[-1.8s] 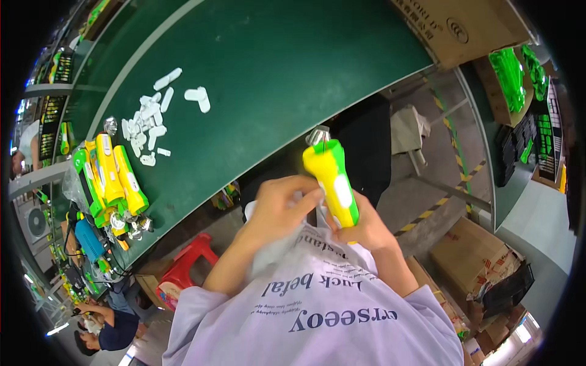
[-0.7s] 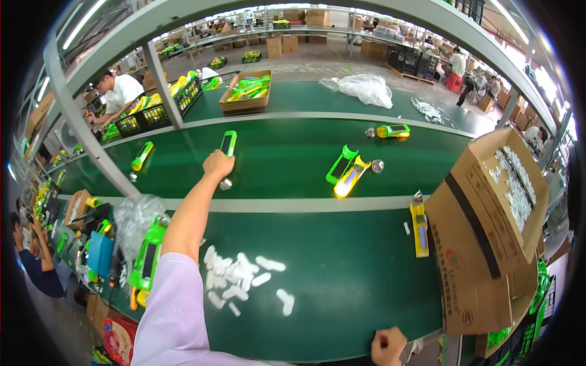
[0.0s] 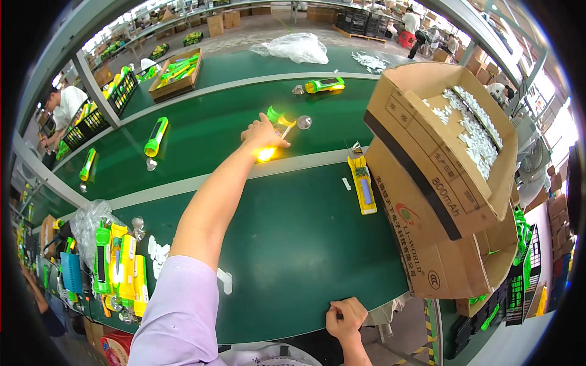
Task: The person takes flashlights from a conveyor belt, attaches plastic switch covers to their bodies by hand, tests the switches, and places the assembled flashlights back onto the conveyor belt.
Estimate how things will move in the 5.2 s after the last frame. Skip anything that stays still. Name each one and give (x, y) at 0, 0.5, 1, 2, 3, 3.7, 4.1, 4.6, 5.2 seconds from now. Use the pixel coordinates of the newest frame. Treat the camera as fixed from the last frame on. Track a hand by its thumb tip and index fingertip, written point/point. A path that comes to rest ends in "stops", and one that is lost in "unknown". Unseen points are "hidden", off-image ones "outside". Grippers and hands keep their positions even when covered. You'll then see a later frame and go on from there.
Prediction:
green and yellow flashlight: (274, 134) (272, 135) (305, 212) (277, 325) (276, 335) (312, 350) (316, 353) (314, 350) (311, 349)
white oval plastic cover: (222, 274) (222, 274) (222, 274) (222, 274) (222, 274) (222, 274) (223, 270) (223, 287) (223, 308)
left hand: (285, 147)/(259, 117) (280, 141)/(260, 127) (307, 240)/(300, 211) (263, 348)/(274, 317) (272, 363)/(274, 337) (241, 314)/(246, 309) (221, 274)/(227, 268) (219, 277)/(223, 271) (217, 313)/(221, 300)
right hand: (336, 307)/(334, 306) (336, 303)/(334, 303) (327, 298)/(323, 273) (292, 345)/(282, 327) (281, 351)/(277, 333) (284, 365)/(299, 345) outside/(305, 349) outside/(303, 346) outside/(301, 346)

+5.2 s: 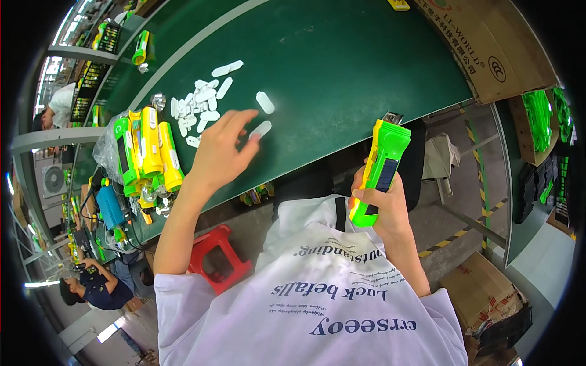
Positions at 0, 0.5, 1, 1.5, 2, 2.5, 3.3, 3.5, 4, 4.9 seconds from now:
green and yellow flashlight: (378, 172) (380, 175) (376, 178) (374, 181) (381, 177) (385, 177) (360, 178) (356, 183) (372, 180) (378, 180)
white oval plastic cover: (260, 131) (260, 131) (262, 130) (351, 172) (357, 173) (370, 170) (347, 178) (346, 180) (384, 177) (394, 175)
left hand: (254, 140)/(256, 121) (256, 135)/(257, 122) (251, 136)/(263, 124) (347, 182)/(356, 145) (355, 181)/(355, 154) (363, 182)/(369, 156) (365, 177)/(355, 167) (359, 175)/(349, 171) (221, 121)/(223, 115) (194, 114)/(191, 109)
right hand: (354, 195)/(366, 164) (356, 199)/(364, 163) (354, 201)/(362, 165) (348, 209)/(358, 179) (351, 203)/(363, 164) (353, 203)/(368, 164) (337, 208)/(346, 178) (333, 215)/(342, 192) (356, 214)/(355, 171) (366, 215)/(358, 168)

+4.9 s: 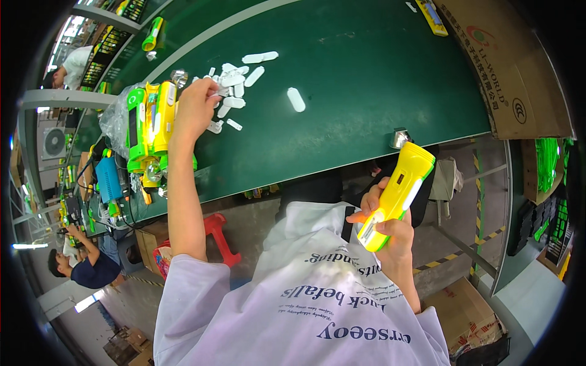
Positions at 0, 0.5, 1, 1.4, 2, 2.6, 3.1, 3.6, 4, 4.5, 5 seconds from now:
green and yellow flashlight: (396, 195) (395, 204) (397, 209) (391, 212) (391, 216) (398, 216) (349, 198) (207, 11) (191, 3) (178, 11) (178, 11)
white oval plastic cover: (412, 193) (407, 204) (407, 210) (403, 211) (400, 214) (405, 215) (347, 207) hidden hidden hidden hidden
small white switch cap: (221, 92) (387, 198) (390, 199) (383, 203) (386, 199) (390, 203) hidden hidden hidden hidden hidden
left hand: (215, 98)/(213, 92) (379, 198)/(378, 193) (386, 199)/(385, 193) (383, 198)/(381, 158) (386, 196)/(386, 169) (392, 197)/(393, 168) (355, 230)/(370, 150) (224, 32)/(207, 36) (198, 8)/(183, 16) outside outside
right hand: (380, 227)/(378, 180) (379, 246)/(366, 192) (376, 253)/(363, 194) (376, 258)/(358, 206) (370, 254)/(363, 219) (381, 253)/(370, 218) (361, 229)/(352, 191) (396, 98)/(410, 55) (407, 116)/(414, 102) (409, 111)/(412, 99) (421, 112)/(418, 104)

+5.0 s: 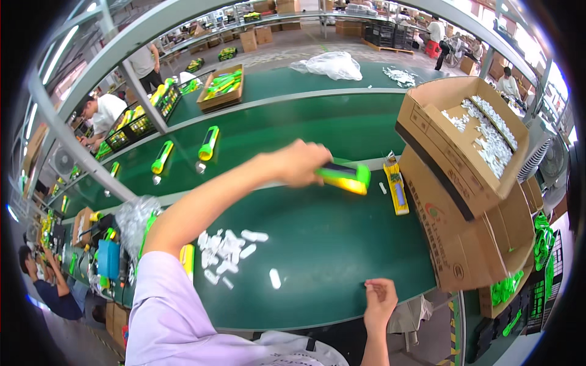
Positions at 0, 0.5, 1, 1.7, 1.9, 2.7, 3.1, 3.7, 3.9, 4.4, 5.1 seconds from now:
green and yellow flashlight: (337, 174) (317, 351) (325, 344) (322, 342) (323, 342) (342, 344) (347, 347) (350, 348) (351, 348) (347, 349) (344, 350)
white oval plastic cover: (275, 278) (275, 278) (275, 278) (275, 278) (275, 278) (275, 278) (275, 278) (280, 296) (282, 302) (285, 299) hidden
left hand: (317, 182)/(323, 165) (299, 347)/(334, 346) outside/(304, 341) (306, 363)/(306, 337) (306, 363)/(308, 336) outside/(327, 352) (260, 282)/(255, 275) (279, 285)/(284, 283) (271, 296)/(280, 300) (279, 299)/(284, 289) (275, 301)/(286, 296)
right hand: (370, 288)/(369, 282) (343, 340)/(308, 350) (329, 351)/(326, 330) (325, 349)/(323, 329) (325, 347)/(325, 329) (327, 346)/(340, 327) (330, 353)/(345, 332) (331, 354)/(346, 334) (332, 355)/(347, 334) (326, 357)/(342, 337) (322, 358)/(337, 335)

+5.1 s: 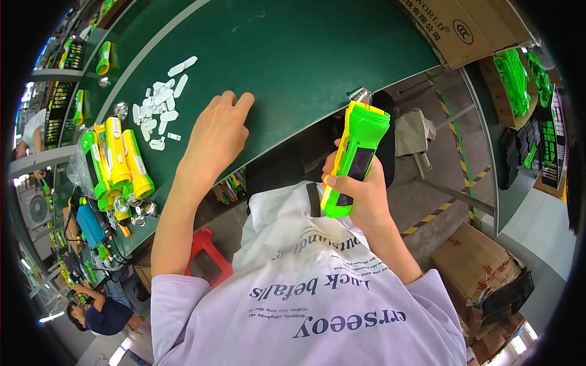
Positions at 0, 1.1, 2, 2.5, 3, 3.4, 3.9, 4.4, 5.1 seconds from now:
green and yellow flashlight: (354, 159) (351, 162) (329, 178) (333, 170) (348, 157) (336, 166) (331, 175) stops
white oval plastic cover: hidden (335, 151) (325, 171) (343, 165) (363, 150) (350, 158) (347, 171) (345, 171) (342, 172)
small white switch cap: hidden hidden hidden hidden (166, 139) (239, 152) (314, 169) (319, 171) (321, 165)
left hand: (235, 124)/(244, 110) (330, 169)/(332, 157) (311, 141)/(327, 139) (288, 134)/(288, 128) (166, 140)/(161, 141) (247, 158)/(233, 143) (315, 181)/(300, 173) (305, 164)/(312, 159) (308, 165)/(303, 165)
right hand: (329, 182)/(336, 142) (326, 189)/(329, 161) (312, 206)/(316, 195) (320, 210)/(312, 172) (339, 196)/(328, 153) (327, 215)/(309, 172) (326, 231)/(302, 189) (328, 235)/(303, 194) (325, 237)/(303, 195)

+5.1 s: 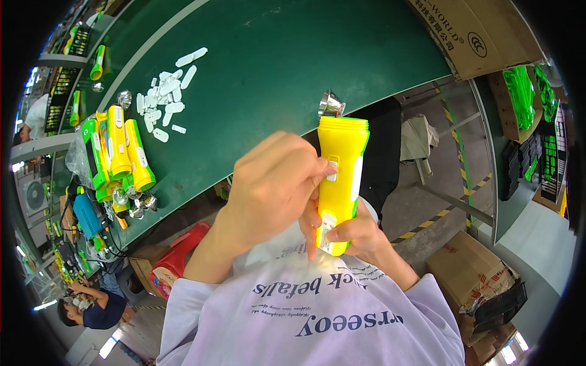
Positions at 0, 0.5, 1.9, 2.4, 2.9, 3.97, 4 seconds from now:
green and yellow flashlight: (340, 183) (331, 190) (362, 186) (360, 185) (359, 186) (336, 187) (337, 188)
white oval plastic cover: (356, 178) (346, 182) (375, 179) (374, 176) (371, 178) (309, 206) (312, 207)
small white switch cap: (332, 168) (321, 178) (363, 163) (361, 165) (359, 166) hidden hidden
left hand: (319, 168)/(315, 168) (327, 175)/(335, 156) (361, 157)/(365, 180) (357, 157)/(368, 178) (355, 160)/(367, 180) (322, 213)/(307, 168) (322, 215)/(309, 169)
right hand: (333, 242)/(312, 198) (330, 244)/(308, 218) (357, 208)/(346, 191) (357, 207)/(344, 192) (353, 211)/(340, 194) (416, 145)/(376, 153) (417, 149)/(377, 156)

